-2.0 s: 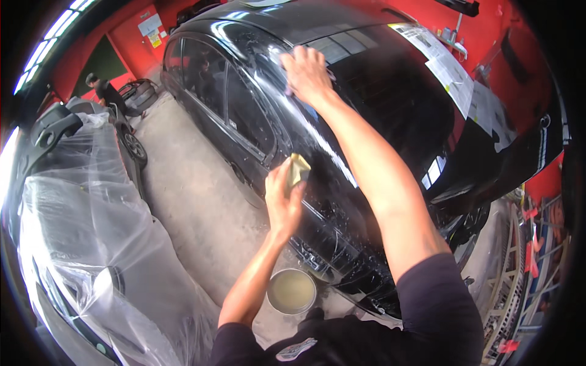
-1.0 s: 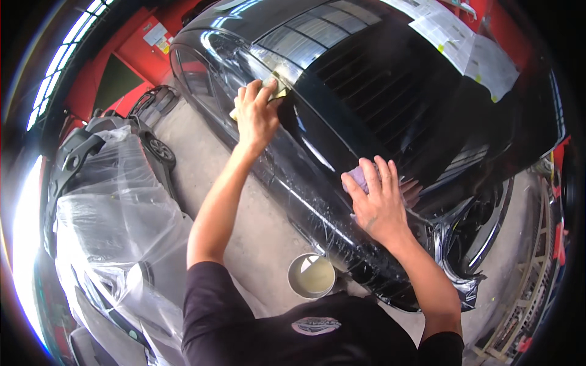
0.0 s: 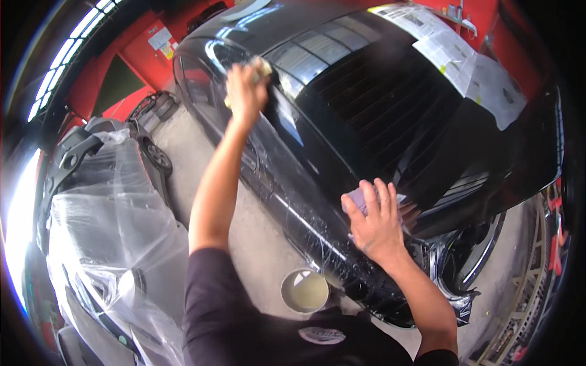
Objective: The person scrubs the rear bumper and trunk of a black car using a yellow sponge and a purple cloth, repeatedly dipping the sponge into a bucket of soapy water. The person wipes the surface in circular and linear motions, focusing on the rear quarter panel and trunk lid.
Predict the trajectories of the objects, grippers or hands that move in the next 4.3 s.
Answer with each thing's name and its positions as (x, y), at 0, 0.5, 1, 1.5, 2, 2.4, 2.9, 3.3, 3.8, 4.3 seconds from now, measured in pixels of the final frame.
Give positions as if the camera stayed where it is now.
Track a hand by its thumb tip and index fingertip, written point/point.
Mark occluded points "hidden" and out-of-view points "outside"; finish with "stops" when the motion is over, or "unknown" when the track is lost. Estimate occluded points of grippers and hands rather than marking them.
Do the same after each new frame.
grey-green sanding block: (256, 70) (237, 64) (244, 60) (249, 71) (282, 92) (256, 74) (285, 101) (260, 81) (308, 122) (337, 154)
yellow-backed sandpaper sheet: (263, 69) (242, 62) (249, 59) (256, 70) (291, 95) (264, 72) (294, 104) (268, 80) (320, 128) (347, 164)
left hand: (269, 82)/(264, 68) (251, 72)/(245, 62) (254, 68)/(249, 59) (262, 78)/(257, 67) (282, 100)/(280, 84) (268, 82)/(261, 70) (287, 109)/(284, 93) (270, 90)/(264, 78) (308, 128)/(305, 111) (333, 166)/(339, 149)
right hand: (356, 218)/(347, 196) (356, 218)/(346, 197) (354, 222)/(344, 199) (354, 218)/(344, 199) (356, 216)/(345, 198) (355, 218)/(343, 198) (357, 216)/(347, 197) (356, 219)/(345, 196) (358, 215)/(347, 195) (364, 221)/(355, 205)

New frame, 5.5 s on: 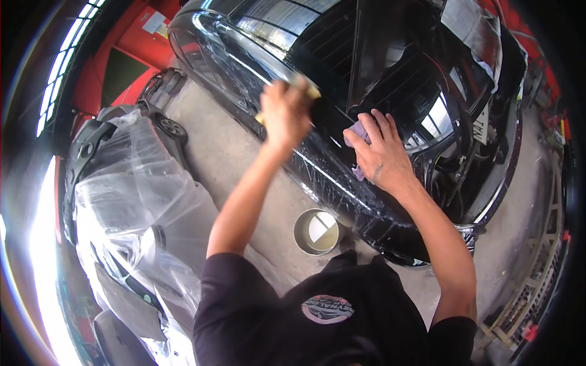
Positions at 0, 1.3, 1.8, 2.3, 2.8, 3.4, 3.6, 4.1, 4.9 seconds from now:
grey-green sanding block: (299, 87) (274, 74) (255, 67) (257, 72) (261, 78) (226, 47) (214, 46) (224, 45) (236, 48)
yellow-backed sandpaper sheet: (311, 91) (280, 71) (262, 65) (260, 68) (266, 75) (230, 45) (217, 43) (228, 41) (241, 46)
purple cloth: (359, 135) (373, 138) (384, 140) (396, 141) (400, 144) (399, 144) (394, 140) (394, 142) (390, 144)
left hand: (298, 93)/(296, 77) (282, 83)/(269, 71) (266, 75)/(254, 67) (265, 77)/(250, 68) (264, 79)/(250, 72) (236, 52)/(224, 46) (228, 47)/(218, 45) (240, 50)/(229, 45) (249, 57)/(235, 49)
right hand: (361, 152)/(351, 132) (369, 153)/(354, 132) (377, 152)/(362, 131) (384, 154)/(370, 132) (387, 156)/(373, 134) (387, 156)/(372, 134) (385, 156)/(369, 133) (383, 158)/(367, 134) (376, 154)/(359, 135)

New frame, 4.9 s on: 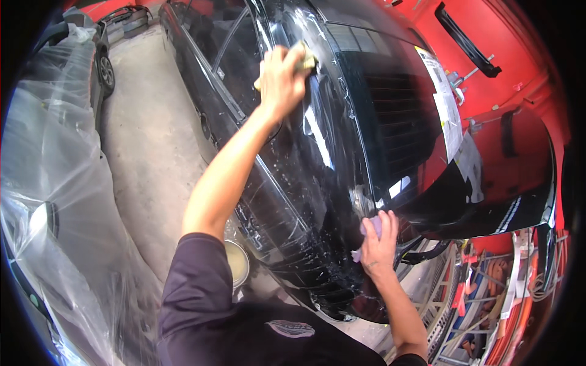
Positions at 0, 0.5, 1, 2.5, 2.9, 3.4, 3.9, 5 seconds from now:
grey-green sanding block: (302, 58) (241, 217) (209, 263) (270, 259) (312, 279) (355, 277) (382, 270) (367, 262)
yellow-backed sandpaper sheet: (309, 60) (244, 212) (211, 259) (275, 276) (314, 276) (348, 281) (371, 277) (374, 263)
purple cloth: (371, 229) (313, 71) (293, 101) (379, 252) stops
left hand: (304, 77)/(303, 58) (245, 226)/(238, 216) (213, 265)/(207, 259) (277, 264)/(265, 245) (311, 282)/(298, 262) (343, 265)/(333, 250) (300, 31)/(274, 40) (366, 282)/(362, 255)
right hand: (364, 237)/(362, 219) (316, 71)/(306, 58) (285, 100)/(275, 90) (368, 260)/(377, 246) (313, 309)/(323, 289) (359, 285)/(372, 266) (384, 281)/(392, 260) (363, 281)/(385, 262)

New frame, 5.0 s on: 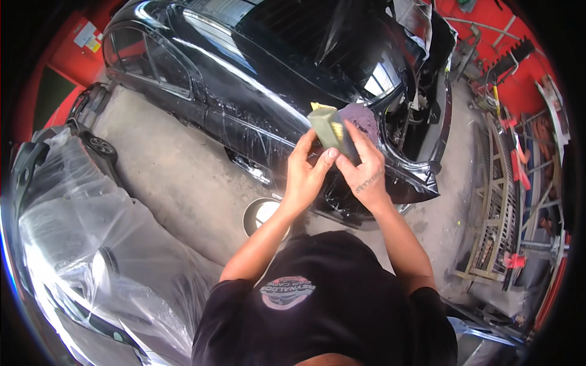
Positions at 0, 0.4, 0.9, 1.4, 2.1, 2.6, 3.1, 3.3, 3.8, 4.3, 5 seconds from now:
grey-green sanding block: (326, 130) (275, 129) (160, 28) (174, 18) (279, 77) (169, 28) (243, 79) (169, 35) (252, 104) (210, 16) (290, 148)
yellow-backed sandpaper sheet: (335, 128) (338, 124) (366, 137) (362, 148) (362, 142) (365, 144) (377, 141) (374, 136) (377, 139) (362, 137) (370, 134)
left hand: (334, 150)/(323, 127) (291, 134)/(271, 122) (170, 29)/(157, 22) (175, 15)/(165, 11) (277, 88)/(271, 62) (170, 28)/(161, 22) (241, 85)/(231, 67) (174, 38)/(166, 31) (255, 110)/(242, 92) (210, 16)/(200, 10) (291, 145)/(275, 122)
right hand: (338, 153)/(348, 121) (355, 128)/(351, 126) (378, 139)/(377, 134) (376, 150)/(381, 137) (375, 144)/(378, 130) (377, 145)/(381, 133) (386, 141)/(390, 129) (383, 139)/(388, 127) (385, 139)/(389, 129) (375, 140)/(376, 132) (382, 141)/(379, 135)

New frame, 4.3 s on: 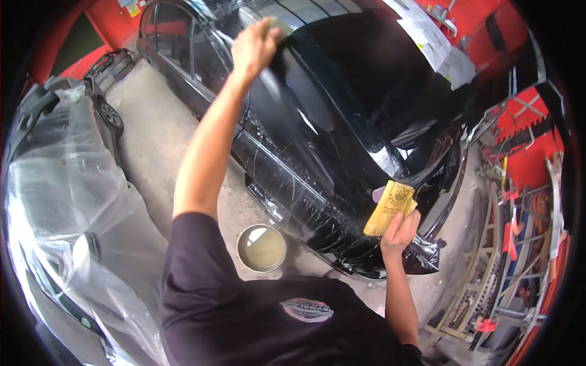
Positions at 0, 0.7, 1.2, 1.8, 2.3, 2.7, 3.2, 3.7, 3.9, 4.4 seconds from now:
grey-green sanding block: (277, 30) (324, 204) (323, 227) (323, 235) (322, 242) (311, 222) (326, 218) (310, 217) (306, 215) hidden
yellow-backed sandpaper sheet: (390, 208) (403, 211) (355, 235) (342, 226) (341, 221) (359, 218) (340, 220) (329, 215) (331, 218) (332, 212)
left hand: (279, 31)/(269, 19) (326, 203)/(317, 175) (325, 230)/(327, 218) (329, 229)/(328, 223) (326, 225)/(324, 217) (317, 225)/(293, 193) (328, 225)/(314, 196) (318, 231)/(308, 198) (313, 233)/(306, 199) (309, 232)/(315, 205)
right hand: (401, 214)/(404, 206) (411, 221)/(409, 214) (364, 238)/(360, 227) (388, 218)/(396, 201) (357, 231)/(366, 208) (365, 223)/(367, 211) (338, 238)/(347, 214) (328, 247)/(334, 222) (327, 247)/(335, 222) (322, 241)/(328, 216)

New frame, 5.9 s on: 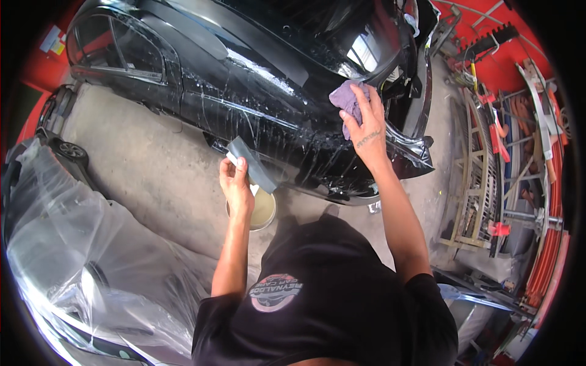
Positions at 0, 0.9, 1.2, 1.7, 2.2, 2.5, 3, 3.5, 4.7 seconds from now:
grey-green sanding block: hidden (292, 105) (203, 83) (227, 86) (282, 84) (290, 104) (253, 111) (227, 107) (341, 132)
yellow-backed sandpaper sheet: (252, 165) (303, 98) (213, 73) (240, 76) (294, 73) (305, 91) (254, 106) (264, 122) (352, 130)
purple cloth: (349, 101) (350, 107) (350, 110) (359, 99) (368, 95) (367, 93) (360, 96) (358, 97) (364, 91)
left hand: (242, 158)/(237, 156) (308, 109)/(288, 96) (232, 78)/(207, 74) (260, 85)/(237, 74) (302, 89)/(286, 71) (317, 111)/(304, 93) (275, 108)/(250, 111) (242, 100)/(229, 116) (352, 142)/(346, 119)
right hand: (347, 114)/(355, 86) (354, 118)/(350, 92) (354, 119)/(349, 92) (361, 105)/(357, 82) (369, 99)/(364, 78) (368, 99)/(362, 78) (363, 102)/(357, 80) (361, 105)/(356, 82) (367, 98)/(362, 78)

